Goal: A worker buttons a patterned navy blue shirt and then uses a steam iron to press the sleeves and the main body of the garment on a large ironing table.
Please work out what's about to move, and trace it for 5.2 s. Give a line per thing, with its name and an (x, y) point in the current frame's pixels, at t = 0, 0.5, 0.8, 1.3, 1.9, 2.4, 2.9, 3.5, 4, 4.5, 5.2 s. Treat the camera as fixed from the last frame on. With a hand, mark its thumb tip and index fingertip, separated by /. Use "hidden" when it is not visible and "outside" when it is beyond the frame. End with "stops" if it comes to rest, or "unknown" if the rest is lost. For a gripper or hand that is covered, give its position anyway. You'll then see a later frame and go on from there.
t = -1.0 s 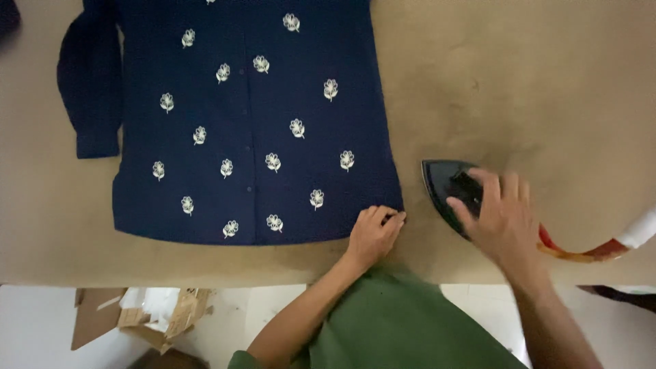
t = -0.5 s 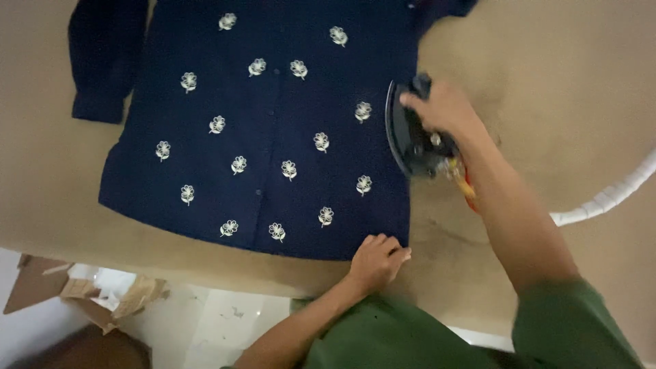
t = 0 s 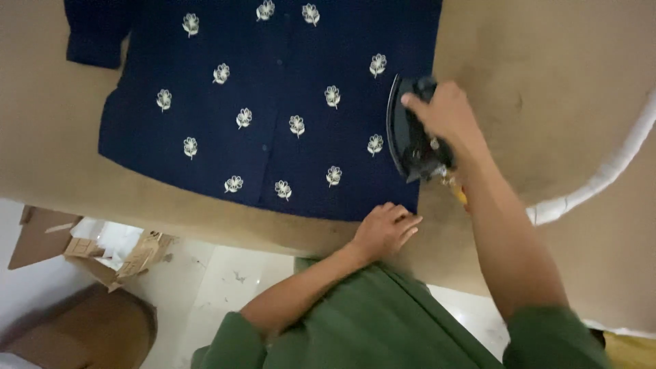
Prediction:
black steam iron with hose: (418, 129) (380, 217) (314, 224) (301, 212) (282, 27) (254, 136) (208, 198) (127, 162) (143, 172) (144, 74) (103, 131)
navy blue shirt with white flowers: (279, 62) (279, 62) (279, 62) (279, 62) (279, 62) (279, 62) (279, 62) (279, 62) (310, 52) (290, 35) (289, 35)
left hand: (415, 231)/(419, 221) (277, 231)/(266, 205) (254, 218)/(238, 208) (265, 211)/(264, 202) (255, 205)/(260, 207) (204, 204)/(220, 202) (119, 148)/(120, 158) (81, 77)/(48, 48) outside (125, 70)/(140, 77) (84, 122)/(91, 134)
right hand: (404, 103)/(425, 113) (358, 226)/(377, 201) (282, 232)/(300, 209) (279, 207)/(317, 195) outside/(286, 5) (234, 113)/(269, 117) (173, 195)/(207, 181) (87, 172)/(134, 157) (97, 185)/(135, 178) (128, 62)/(155, 75) (54, 132)/(100, 129)

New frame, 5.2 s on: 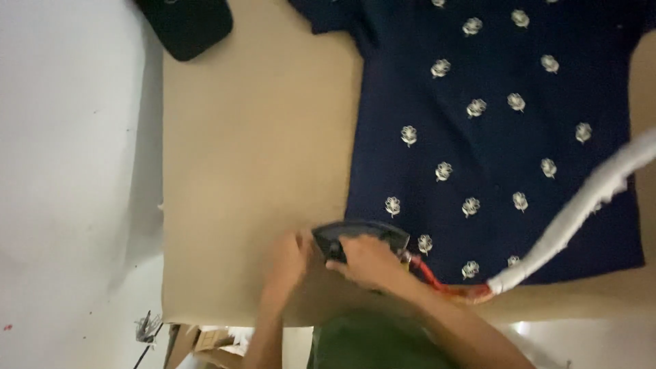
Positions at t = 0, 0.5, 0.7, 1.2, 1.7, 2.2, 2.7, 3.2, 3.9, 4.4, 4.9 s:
black steam iron with hose: (361, 248) (430, 254) (429, 216) (426, 154) (391, 233) (496, 142) (467, 193) (500, 233) (563, 181) (634, 147) (634, 147)
navy blue shirt with white flowers: (496, 121) (496, 121) (496, 121) (496, 121) (496, 121) (496, 121) (496, 121) (496, 121) (496, 121) (480, 117) (472, 144)
left hand: (309, 237)/(309, 245) (356, 130)/(346, 128) (355, 128)/(347, 127) (348, 263)/(344, 263) (376, 249)/(368, 238) (532, 303)/(532, 268) (633, 281)/(633, 269) (598, 290)/(593, 276) (422, 230)/(418, 224) (342, 233)/(327, 235) unknown
right hand: (328, 261)/(345, 244) (438, 223)/(453, 236) (432, 172)/(456, 178) (410, 146)/(426, 149) (415, 278)/(432, 250) (549, 156)/(582, 164) (542, 210)/(552, 201) (605, 278)/(594, 252) outside (608, 241)/(622, 234) (617, 202)/(634, 196)

